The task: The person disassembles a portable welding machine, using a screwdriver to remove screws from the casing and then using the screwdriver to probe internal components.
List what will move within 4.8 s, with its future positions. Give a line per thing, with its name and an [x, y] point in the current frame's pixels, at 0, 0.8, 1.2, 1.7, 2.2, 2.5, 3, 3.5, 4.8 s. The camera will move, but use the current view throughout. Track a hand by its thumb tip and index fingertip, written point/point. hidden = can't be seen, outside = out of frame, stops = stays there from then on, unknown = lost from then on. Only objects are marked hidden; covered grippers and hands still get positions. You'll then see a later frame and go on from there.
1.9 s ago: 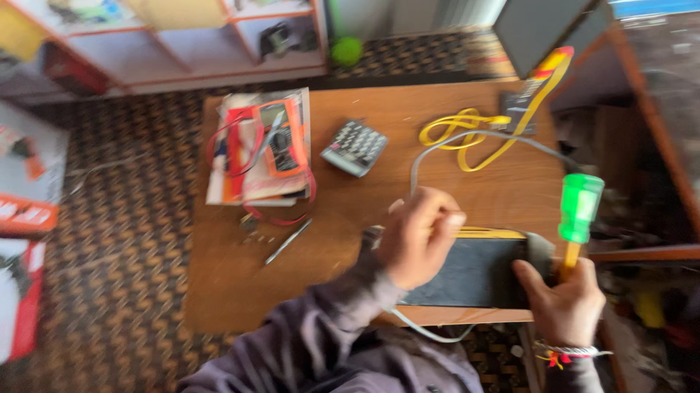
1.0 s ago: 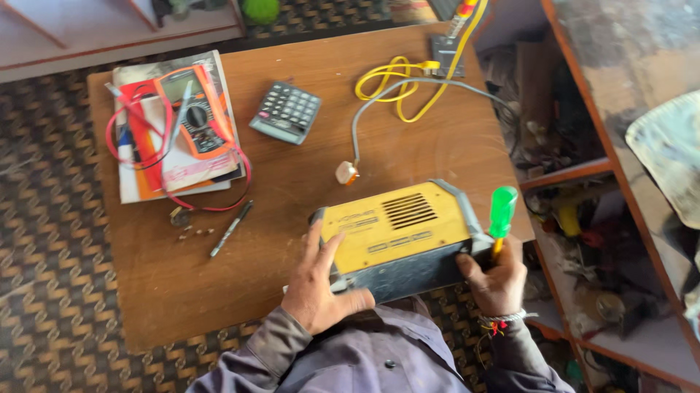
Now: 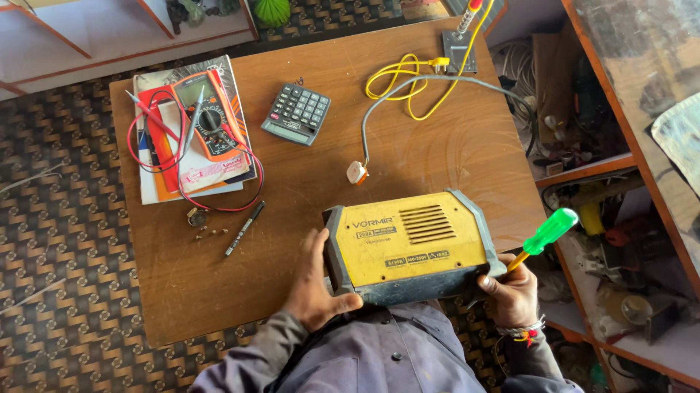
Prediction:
yellow and grey portable welding machine: [411, 248] [407, 226] [428, 226] [436, 252] [434, 259] [426, 259] [424, 260] [421, 258] [495, 203]
long screwdriver with green handle and yellow shaft: [518, 260] [496, 250] [501, 260] [517, 268] [527, 240] [526, 242] [526, 247] [529, 242] [601, 175]
left hand: [347, 278]/[329, 231] [353, 252]/[317, 192] [374, 283]/[334, 203] [367, 300]/[344, 219] [371, 314]/[373, 235] [352, 307]/[355, 243] [354, 310]/[359, 237] [347, 305]/[344, 235] [410, 250]/[399, 190]
right hand: [481, 276]/[485, 259] [474, 263]/[473, 246] [471, 264]/[475, 257] [497, 279]/[506, 252] [496, 251]/[514, 246] [490, 249]/[510, 256] [485, 248]/[512, 250] [485, 244]/[511, 247] [575, 172]/[576, 174]

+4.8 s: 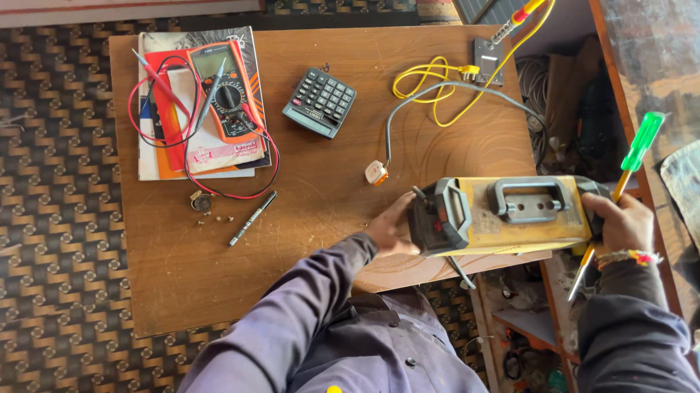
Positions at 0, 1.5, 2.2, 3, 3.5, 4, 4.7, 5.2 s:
yellow and grey portable welding machine: [509, 216] [574, 265] [492, 193] [489, 203] [487, 204] [493, 209] [489, 211] [486, 208]
long screwdriver with green handle and yellow shaft: [615, 203] outside [619, 175] [587, 196] [532, 194] [476, 199] [459, 208] [487, 235]
left hand: [419, 252]/[414, 190] [426, 285]/[433, 213] [386, 242]/[374, 245] [365, 214]/[360, 216] [394, 214]/[394, 194] [425, 247]/[429, 174] [415, 246]/[425, 176] [394, 224]/[408, 166]
right hand: [590, 196]/[589, 198] [632, 241]/[631, 230] [578, 182]/[583, 179] [567, 191]/[566, 190] [495, 210]/[528, 207] [454, 201]/[479, 203] [446, 203]/[467, 206] [473, 225]/[488, 228]

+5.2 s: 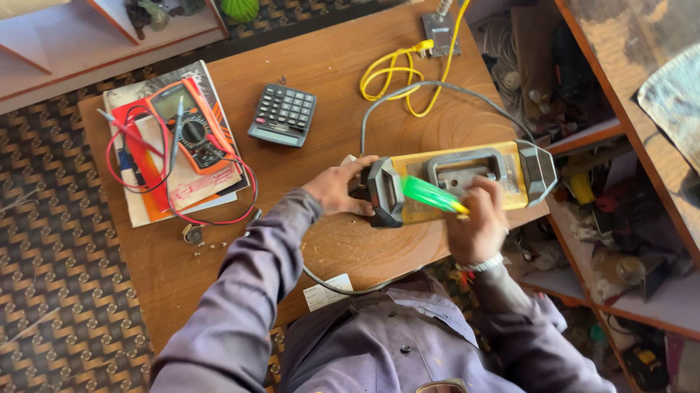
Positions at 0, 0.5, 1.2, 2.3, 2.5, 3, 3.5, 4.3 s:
yellow and grey portable welding machine: [459, 184] [482, 184] [484, 200] [509, 200] [501, 204] [499, 209] [508, 211] [508, 212]
long screwdriver with green handle and yellow shaft: [464, 211] [517, 211] [530, 210] [622, 277] [564, 294] [511, 316] [501, 308] [504, 316]
left hand: [374, 219]/[378, 160] [439, 240]/[411, 205] [485, 155]/[437, 179] [511, 165]/[526, 135] [506, 177]/[520, 143] [506, 180]/[519, 148] [510, 180]/[523, 148] [525, 170]/[543, 144]
right hand: [449, 204]/[463, 204] [520, 197]/[517, 193] [523, 170]/[515, 165] [636, 324]/[619, 295] [561, 335]/[567, 306] [499, 383]/[504, 343] [511, 384]/[502, 339] [507, 380]/[499, 333]

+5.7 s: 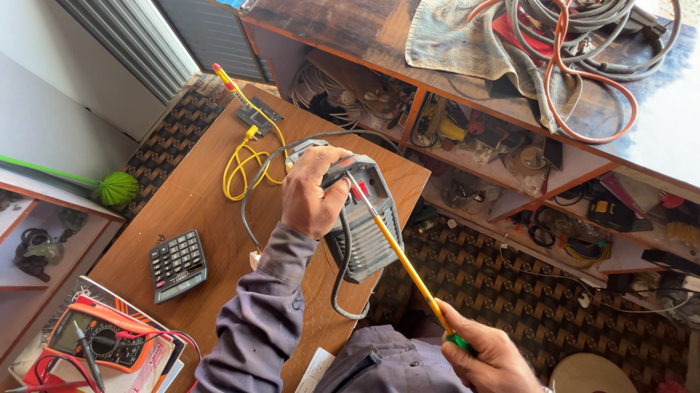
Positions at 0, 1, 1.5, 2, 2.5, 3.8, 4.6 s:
yellow and grey portable welding machine: [352, 214] [353, 219] [360, 226] [353, 217] stops
long screwdriver with green handle and yellow shaft: [416, 278] [426, 276] [445, 293] [439, 286] [421, 276] [448, 272] [450, 270]
left hand: [342, 178]/[345, 154] [346, 167]/[351, 166] [369, 193]/[358, 176] [344, 185]/[358, 154] [343, 182]/[358, 154] [338, 181]/[355, 154] [348, 156]/[357, 158]
right hand: [444, 347]/[437, 304] [453, 343]/[453, 294] [473, 353]/[474, 310] [464, 346]/[458, 309] [448, 329]/[438, 297] [505, 326]/[476, 298] [514, 321]/[477, 315]

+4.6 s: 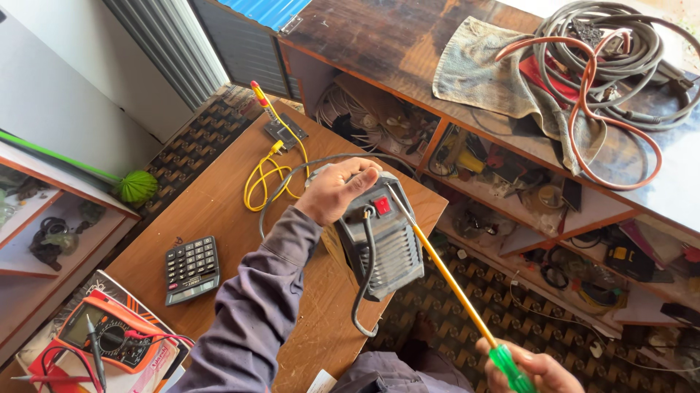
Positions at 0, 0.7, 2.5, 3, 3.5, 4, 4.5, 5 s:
long screwdriver with green handle and yellow shaft: [459, 295] [465, 293] [475, 281] [471, 282] [467, 283] [462, 284] [455, 291] [455, 290]
left hand: [373, 173]/[380, 176] [373, 170]/[381, 178] [374, 164]/[383, 162] unknown
right hand: [523, 353]/[485, 343] [503, 356]/[503, 343] [457, 308]/[454, 302] unknown

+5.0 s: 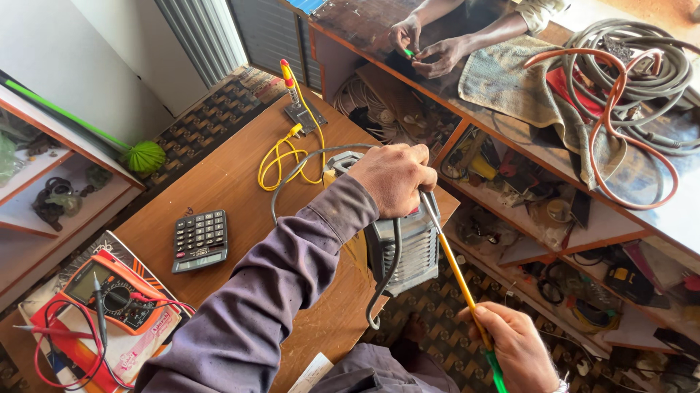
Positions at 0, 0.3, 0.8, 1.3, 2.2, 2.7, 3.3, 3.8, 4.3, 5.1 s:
long screwdriver with green handle and yellow shaft: [466, 295] [464, 293] [459, 293] [464, 292] [467, 298] [465, 283] [460, 284] [458, 286] [471, 277] [427, 239]
right hand: [476, 309]/[465, 316] [465, 308]/[463, 310] [455, 301]/[459, 312] [466, 302]/[457, 308] [468, 288]/[452, 301] [459, 286]/[457, 291] [462, 281]/[449, 290] [459, 277]/[446, 287] [466, 263]/[459, 271] [428, 241]/[422, 252]

